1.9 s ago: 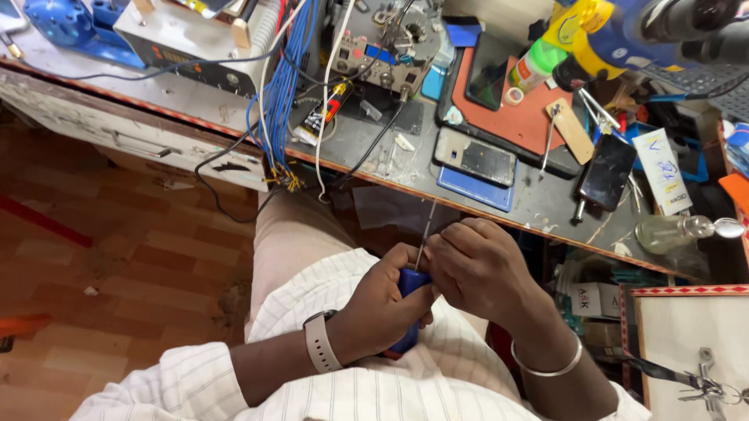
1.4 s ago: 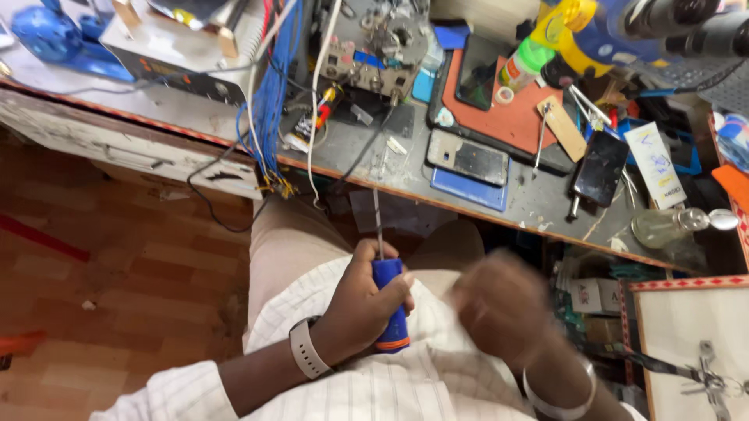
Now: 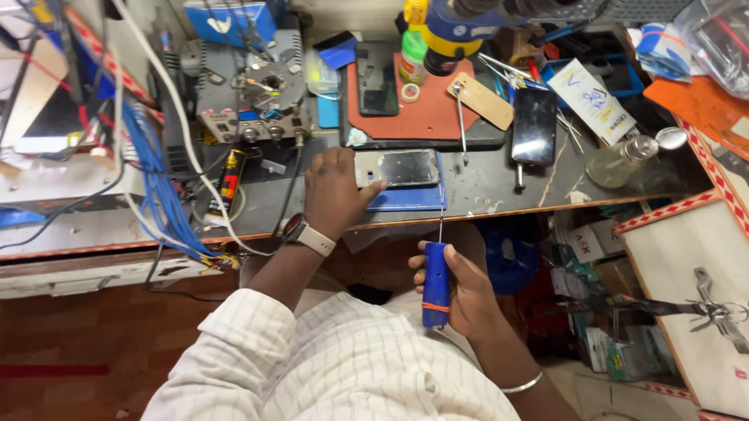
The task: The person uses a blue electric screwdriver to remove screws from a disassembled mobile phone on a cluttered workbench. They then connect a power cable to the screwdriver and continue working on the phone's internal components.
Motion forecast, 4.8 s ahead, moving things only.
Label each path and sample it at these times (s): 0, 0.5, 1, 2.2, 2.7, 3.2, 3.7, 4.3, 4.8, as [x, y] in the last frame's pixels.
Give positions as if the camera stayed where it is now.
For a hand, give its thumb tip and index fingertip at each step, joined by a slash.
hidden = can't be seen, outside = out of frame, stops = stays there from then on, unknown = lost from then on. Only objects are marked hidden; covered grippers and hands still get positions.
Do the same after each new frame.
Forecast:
blue electric screwdriver: [437, 278] [461, 281] [432, 258] [438, 247] [456, 251] [490, 230] [436, 252] [432, 254] [441, 254]
disassembled grey phone frame: [396, 168] [411, 176] [399, 179] stops
left hand: [384, 186]/[353, 161] [395, 212]/[378, 159] [381, 207]/[365, 150] [377, 200]/[364, 149] [301, 263]/[292, 246] [240, 292]/[224, 294] [290, 259]/[272, 263] [148, 212]/[121, 209] [137, 202]/[125, 200]
right hand: [456, 249]/[426, 247] [470, 259]/[450, 249] [449, 223]/[415, 232] [447, 209]/[419, 226] [464, 214]/[439, 224] [506, 200]/[479, 200] [443, 225]/[425, 220] [430, 231]/[416, 220] [440, 228]/[425, 219]

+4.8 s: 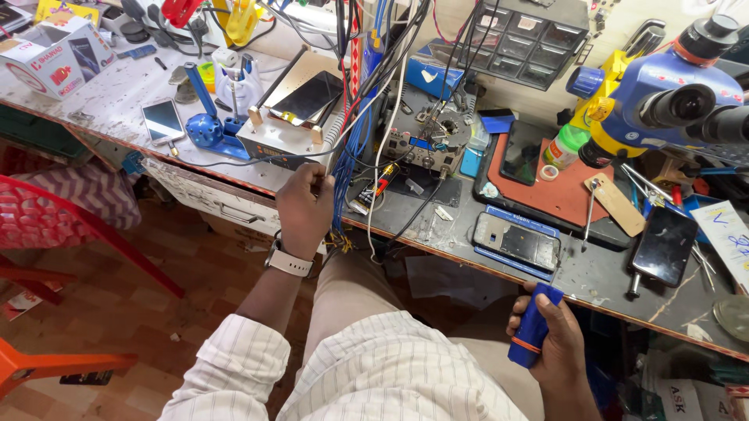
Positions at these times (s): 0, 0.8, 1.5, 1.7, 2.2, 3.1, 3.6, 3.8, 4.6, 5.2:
left hand: [330, 175]/[324, 171] [332, 180]/[319, 175] [330, 110]/[332, 115] [306, 86]/[301, 89] unknown

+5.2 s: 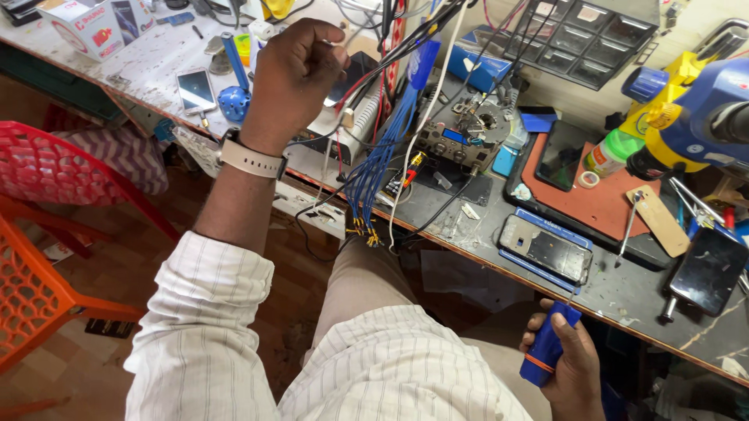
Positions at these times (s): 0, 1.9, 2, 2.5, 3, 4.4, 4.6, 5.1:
blue electric screwdriver: [549, 341] [553, 301] [543, 310] [474, 280] [452, 298] [440, 247] [448, 252] [473, 287]
dark power cable with gold plug: [310, 140] [260, 121] [277, 146] [421, 194] [458, 228] [510, 247] [503, 252] [460, 217]
left hand: [338, 55]/[334, 45] [206, 119]/[160, 98] [215, 140]/[175, 118] [486, 282]/[479, 261] [466, 270]/[478, 278] [426, 225]/[435, 225] [434, 227]/[444, 228] [488, 269]/[472, 261]
right hand: [558, 317]/[545, 302] [555, 293]/[553, 286] [546, 286]/[542, 277] [466, 281]/[480, 253] [483, 299]/[481, 276] [489, 312]/[502, 296] [492, 313]/[505, 298] [485, 341]/[524, 270]

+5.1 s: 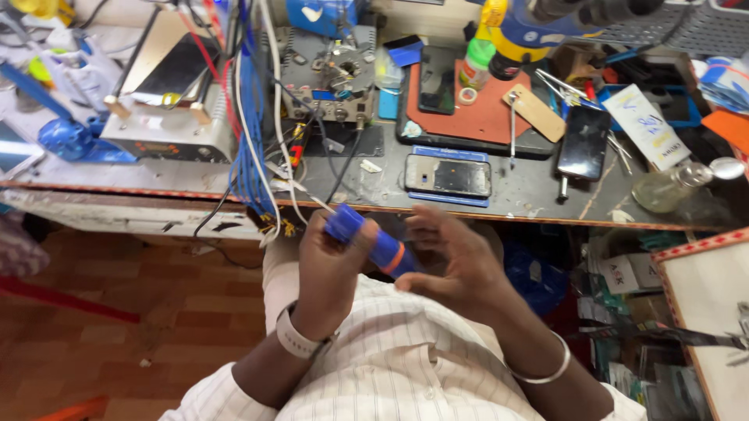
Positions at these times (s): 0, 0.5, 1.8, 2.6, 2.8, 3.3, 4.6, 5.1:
blue electric screwdriver: [369, 240] [464, 253] [424, 274] [419, 271] [419, 270] [415, 272] [416, 275] [421, 274]
disassembled grey phone frame: [448, 177] [448, 176] [357, 171] [346, 173] [344, 177] [341, 182] [343, 188] [337, 189]
dark power cable with gold plug: [334, 175] [389, 292] [385, 249] stops
left hand: [373, 218]/[362, 215] [430, 191]/[416, 155] [324, 125]/[360, 129] [297, 133]/[319, 99] [294, 137]/[315, 104] [296, 138]/[319, 107] [302, 147]/[324, 111] [292, 141]/[324, 111]
right hand: [394, 287]/[410, 204] [484, 227]/[453, 241] [414, 249]/[409, 261] [410, 246]/[408, 264] [413, 243]/[406, 260] [408, 250]/[406, 269] [412, 252]/[403, 269] [417, 250]/[407, 265]

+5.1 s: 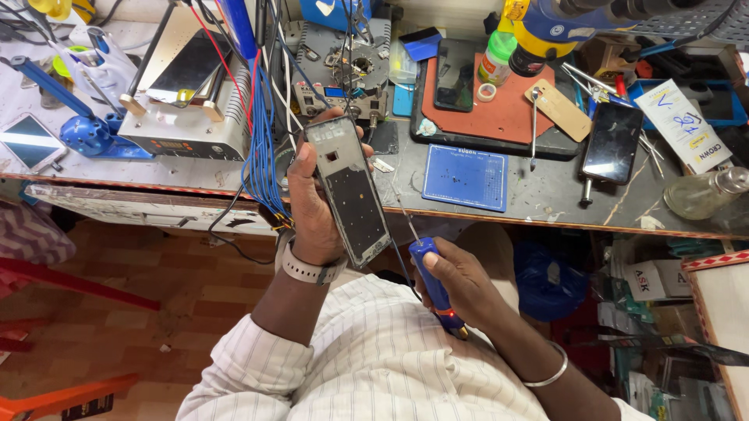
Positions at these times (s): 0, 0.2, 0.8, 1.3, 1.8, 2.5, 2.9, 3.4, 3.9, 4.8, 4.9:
blue electric screwdriver: [433, 281] [424, 285] [423, 284] [425, 285] [431, 285] [424, 291] stops
disassembled grey phone frame: [349, 191] [346, 190] [339, 188] [333, 186] [310, 177] [308, 177] [310, 181] [311, 182] [314, 184] [328, 197] [330, 196]
dark power cable with gold plug: [398, 255] [391, 235] [394, 231] [390, 221] [395, 220] [384, 224] stops
left hand: [301, 145]/[334, 112] [299, 148]/[328, 108] [289, 178]/[297, 121] [277, 176]/[289, 118] [238, 161]/[265, 109] [243, 148]/[273, 105] [247, 155]/[272, 105] [247, 151]/[273, 106] [251, 151]/[281, 108] [267, 159]/[302, 116] [269, 160]/[304, 117]
right hand: [429, 256]/[418, 270] [421, 266]/[415, 281] [418, 263]/[411, 281] [420, 264]/[414, 282] [426, 263]/[418, 280] [416, 275]/[413, 289] stops

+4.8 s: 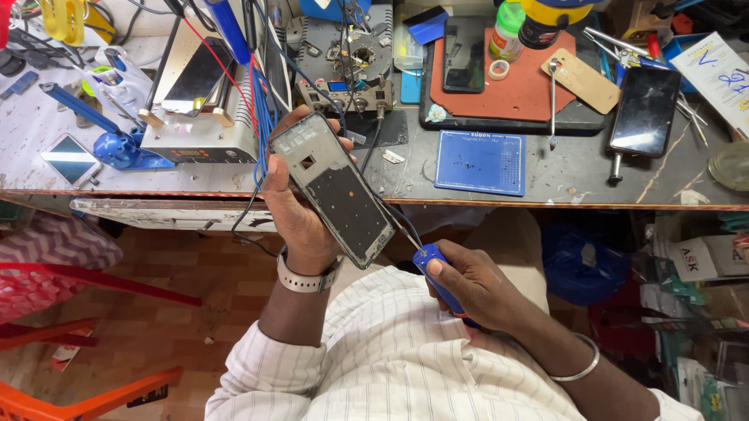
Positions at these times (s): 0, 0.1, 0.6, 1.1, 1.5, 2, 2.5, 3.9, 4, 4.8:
blue electric screwdriver: [440, 281] [440, 281] [441, 280] [440, 279] [439, 278] [440, 277] [440, 273] [449, 266] [449, 266] [437, 265]
disassembled grey phone frame: [332, 191] [334, 190] [341, 198] [348, 205] [355, 213] [359, 219] [363, 223] [368, 245] [361, 248] [292, 257]
dark power cable with gold plug: [401, 215] [402, 215] [404, 217] [403, 216] [401, 214] [345, 126] [342, 120] [345, 155] [344, 155] [379, 198]
left hand: [267, 157]/[301, 110] [269, 159]/[303, 112] [279, 165]/[314, 119] [288, 173]/[322, 128] [297, 185]/[328, 137] [302, 187]/[336, 141] [308, 189]/[343, 143] [332, 195]/[374, 165] [327, 185]/[379, 172] [300, 180]/[356, 202]
right hand: [432, 262]/[430, 280] [433, 262]/[431, 281] [432, 263]/[432, 280] [432, 260]/[429, 278] [433, 261]/[426, 274] [433, 259]/[429, 275] [434, 254]/[429, 272] [444, 244]/[439, 264] [443, 244]/[438, 262] [429, 268]/[431, 270]

